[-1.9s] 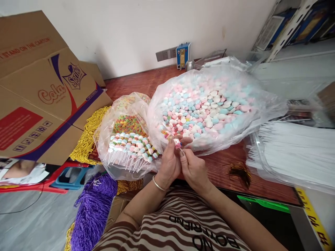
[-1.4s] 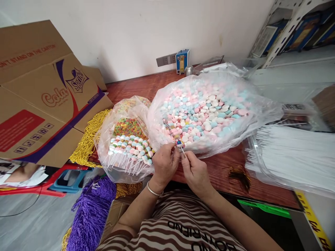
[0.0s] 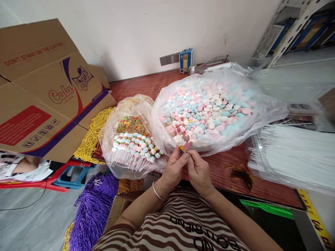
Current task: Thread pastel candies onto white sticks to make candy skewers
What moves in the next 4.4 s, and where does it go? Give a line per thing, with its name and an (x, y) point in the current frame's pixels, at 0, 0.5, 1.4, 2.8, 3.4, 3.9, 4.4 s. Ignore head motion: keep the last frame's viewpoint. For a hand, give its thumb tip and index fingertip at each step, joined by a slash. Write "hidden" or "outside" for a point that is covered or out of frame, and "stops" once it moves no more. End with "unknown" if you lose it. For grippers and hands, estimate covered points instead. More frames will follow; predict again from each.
candy skewer in clear printed wrapper: (177, 137) (171, 131) (181, 133) (194, 147) (198, 148) (218, 159) (217, 157)
gold twist tie: hidden hidden hidden hidden hidden (212, 170) (203, 163)
left hand: (185, 151)/(192, 145) (181, 145)/(187, 151) (189, 148)/(190, 148) (199, 160)/(198, 162) (193, 156)/(194, 159) (199, 161)/(202, 162) (199, 162)/(204, 162)
right hand: (186, 155)/(182, 157) (182, 154)/(177, 157) (186, 153)/(182, 157) (235, 178)/(231, 179) (238, 184)/(237, 184) (219, 174)/(215, 177) (206, 166)/(204, 166)

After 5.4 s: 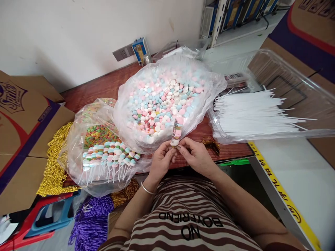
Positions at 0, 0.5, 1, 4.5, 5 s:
candy skewer in clear printed wrapper: (176, 133) (174, 129) (170, 147) hidden hidden
gold twist tie: (176, 148) (174, 145) (182, 136) hidden hidden
left hand: (176, 148)/(176, 144) (173, 143)/(175, 145) (156, 143)/(161, 144) (180, 176)/(184, 173) (183, 174)/(186, 171)
right hand: (177, 147)/(177, 150) (174, 147)/(174, 147) (184, 142)/(183, 145) (257, 91)/(254, 98) (216, 90)/(218, 83)

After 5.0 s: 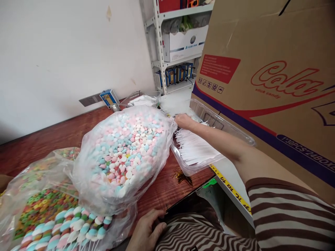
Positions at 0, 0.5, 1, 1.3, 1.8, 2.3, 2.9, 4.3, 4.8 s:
clear printed candy wrapper: hidden (179, 109) (140, 187) (114, 222) (99, 246) (101, 243) (100, 246) outside outside
left hand: (165, 224)/(168, 217) (169, 227)/(172, 217) (128, 192)/(139, 181) (118, 215)/(120, 215) (105, 239)/(106, 240) (105, 237)/(107, 241) (106, 239)/(107, 240) outside outside
right hand: (175, 127)/(175, 121) (175, 111)/(176, 111) (142, 187)/(151, 193) (120, 219)/(121, 211) (102, 232)/(93, 235) (103, 240)/(94, 245) (101, 249)/(96, 246) outside (68, 245)/(72, 244)

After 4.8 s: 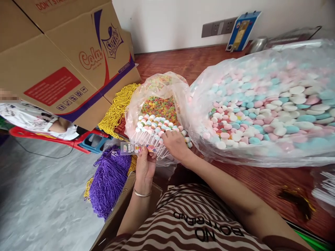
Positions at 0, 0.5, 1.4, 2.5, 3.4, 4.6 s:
clear printed candy wrapper: (136, 149) (159, 144) (167, 144) (188, 124) (207, 156) (197, 152)
pastel candy skewer: hidden (190, 152) (191, 152) (200, 151) (221, 126) (231, 137)
left hand: (146, 143)/(146, 150) (163, 138)/(162, 143) (177, 140)/(173, 140) (189, 133)/(198, 132) (226, 165)/(218, 161) (202, 149)/(196, 145)
right hand: (166, 138)/(165, 139) (226, 157)/(217, 154) (218, 176)/(207, 166) (219, 171)/(213, 172) (220, 150)/(220, 153) (233, 158)/(224, 155)

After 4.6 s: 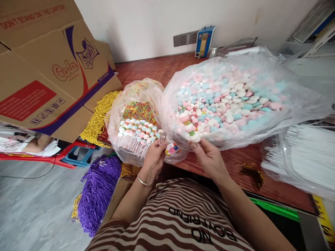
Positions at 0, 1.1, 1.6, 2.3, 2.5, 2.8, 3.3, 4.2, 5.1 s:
clear printed candy wrapper: (167, 145) (167, 144) (171, 145) (167, 139) (167, 139) (166, 138) (167, 137) (166, 138) (169, 138)
pastel candy skewer: (190, 128) (187, 133) (189, 133) (194, 152) (194, 151) (192, 153) (194, 153) (193, 154) (194, 150)
left hand: (169, 141)/(168, 140) (180, 145)/(177, 146) (174, 143)/(171, 147) (171, 140)/(170, 146) (171, 140)/(170, 145) (171, 139)/(170, 144) (170, 139)/(171, 143) (171, 139)/(171, 142) (173, 138)/(172, 146)
right hand: (191, 145)/(188, 144) (187, 149)/(184, 150) (192, 147)/(190, 150) (207, 167)/(201, 173) (207, 168)/(204, 160) (209, 168)/(202, 159) (207, 167)/(199, 167) (207, 169)/(200, 169) (205, 165)/(198, 164)

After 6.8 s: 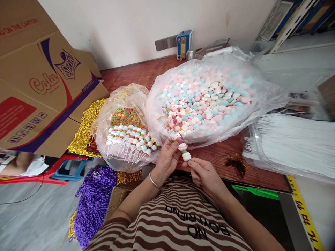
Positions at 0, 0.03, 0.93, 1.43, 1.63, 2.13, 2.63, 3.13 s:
clear printed candy wrapper: (174, 134) (175, 134) (166, 132) (165, 131) (161, 129) (165, 126) (169, 121) (163, 127)
left hand: (179, 142)/(177, 139) (180, 142)/(179, 140) (172, 125)/(172, 125) (176, 127)/(178, 133) (171, 126)/(173, 131) (169, 125)/(176, 132) (166, 121)/(176, 123) (168, 120)/(172, 123)
right hand: (189, 159)/(183, 165) (189, 159)/(183, 167) (192, 162)/(189, 157) (190, 159)/(187, 157) (191, 159)/(193, 151) (190, 160)/(187, 170) (195, 157)/(192, 157) (195, 159)/(190, 167)

